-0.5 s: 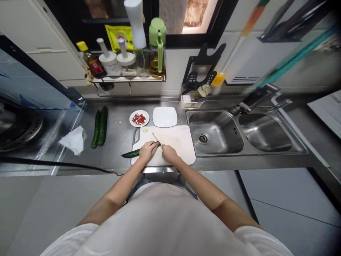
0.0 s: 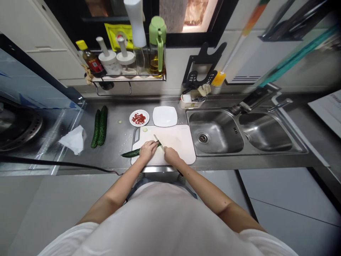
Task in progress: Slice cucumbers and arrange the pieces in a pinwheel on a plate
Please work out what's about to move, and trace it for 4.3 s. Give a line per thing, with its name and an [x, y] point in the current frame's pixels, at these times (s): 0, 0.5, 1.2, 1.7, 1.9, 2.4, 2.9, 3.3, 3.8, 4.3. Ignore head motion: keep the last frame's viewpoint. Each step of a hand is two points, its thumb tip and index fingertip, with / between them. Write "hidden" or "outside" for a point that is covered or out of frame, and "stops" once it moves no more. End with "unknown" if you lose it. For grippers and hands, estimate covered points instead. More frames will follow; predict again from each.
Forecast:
black-handled kitchen knife: [161, 145] [161, 145] [161, 144] [162, 146] [162, 147] [159, 142] [163, 148] [166, 152] [162, 144] [159, 140]
right hand: [167, 153]/[164, 152] [167, 153]/[164, 151] [166, 152]/[163, 151] [168, 155]/[164, 153] [168, 157]/[165, 155] [164, 149]/[161, 146] [168, 156]/[166, 155] [172, 160]/[169, 159] [166, 151]/[165, 149] [163, 147]/[162, 144]

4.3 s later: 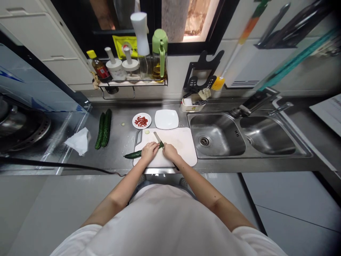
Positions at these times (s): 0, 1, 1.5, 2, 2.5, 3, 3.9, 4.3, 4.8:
black-handled kitchen knife: [161, 142] [171, 148] [172, 150] [172, 149] [175, 149] [176, 148] [175, 147] [173, 147] [168, 144]
thin cucumber slice: hidden [165, 144] [165, 144] [165, 144] [149, 133] stops
left hand: [158, 146]/[160, 145] [157, 145]/[157, 142] [165, 145]/[165, 139] [165, 143]/[165, 143] [150, 133]/[148, 133] [147, 131]/[147, 130] [148, 135]/[147, 133] [151, 142]/[151, 141] [157, 146]/[158, 144]
right hand: [165, 149]/[164, 146] [179, 154]/[174, 151] [176, 151]/[172, 147] [177, 152]/[174, 148] [182, 153]/[179, 149] [182, 154]/[180, 149] [181, 153]/[180, 149] [179, 152]/[178, 149] [171, 150]/[171, 151]

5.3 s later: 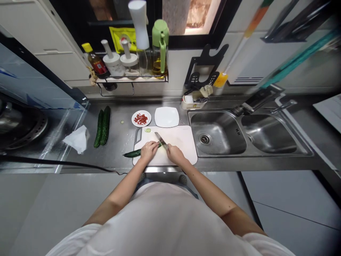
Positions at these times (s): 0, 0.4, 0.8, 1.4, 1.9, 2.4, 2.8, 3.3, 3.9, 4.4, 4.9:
right hand: [168, 149]/[168, 148] [168, 149]/[167, 148] [168, 150]/[166, 149] [168, 152]/[166, 150] [171, 155]/[168, 154] [169, 154]/[166, 152] stops

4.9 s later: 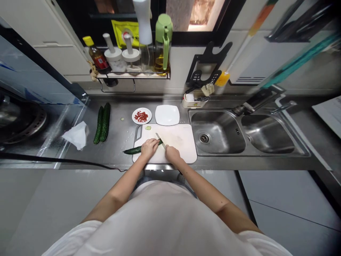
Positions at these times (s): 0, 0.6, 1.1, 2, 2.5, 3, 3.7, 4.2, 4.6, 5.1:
black-handled kitchen knife: [163, 143] [162, 142] [161, 142] [166, 146] [170, 146] [173, 145] [173, 146] [175, 146] [177, 146] [177, 143]
thin cucumber slice: hidden hidden hidden hidden [166, 142] [167, 141] [163, 139] [150, 129] stops
left hand: [158, 143]/[160, 141] [158, 143]/[160, 141] [158, 143]/[160, 141] [158, 142]/[160, 141] [157, 140]/[157, 138] [161, 139]/[162, 136] [163, 138]/[162, 138] [150, 130]/[150, 128] stops
right hand: [168, 151]/[166, 150] [167, 149]/[165, 148] [167, 148]/[165, 147] [171, 154]/[170, 153] [178, 153]/[176, 152] [179, 147]/[176, 143] [179, 148]/[176, 144] [183, 149]/[180, 145] stops

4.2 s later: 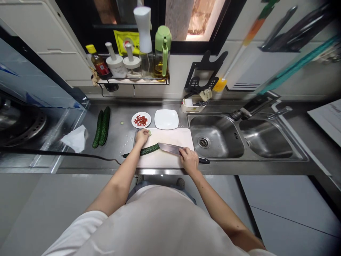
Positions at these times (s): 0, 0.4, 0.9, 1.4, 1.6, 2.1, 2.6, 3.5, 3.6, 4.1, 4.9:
black-handled kitchen knife: [174, 150] [176, 150] [176, 148] [179, 140] [178, 140] [170, 143] [164, 144] [162, 145] [162, 145] [164, 151] [163, 150]
left hand: [149, 134]/[149, 132] [149, 132]/[149, 130] [150, 132]/[148, 131] [144, 140]/[145, 139] [146, 142]/[147, 141] [153, 145]/[154, 145] [157, 147]/[159, 145] stops
right hand: [182, 154]/[179, 150] [183, 155]/[181, 150] [183, 154]/[181, 149] [182, 149]/[181, 147] [180, 148]/[178, 149] [172, 149]/[171, 152] [169, 151]/[168, 150] [167, 153]/[166, 152] [167, 153]/[166, 152] [171, 160]/[168, 159] [170, 158]/[166, 157]

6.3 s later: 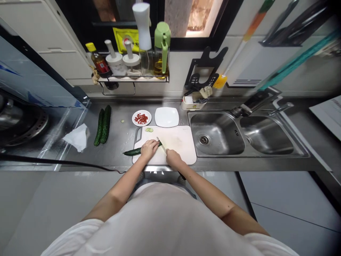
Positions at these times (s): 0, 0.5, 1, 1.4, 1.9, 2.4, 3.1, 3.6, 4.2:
black-handled kitchen knife: [164, 147] [162, 145] [163, 146] [160, 142] [164, 147] [161, 144] [164, 147] [169, 147] [171, 147]
right hand: [169, 156]/[166, 154] [168, 152]/[165, 151] [168, 155]/[166, 153] [166, 150]/[163, 148] [169, 155]/[167, 154] [166, 151]/[164, 149] [169, 155]/[167, 153] [176, 156]/[174, 154] [178, 150]/[175, 145]

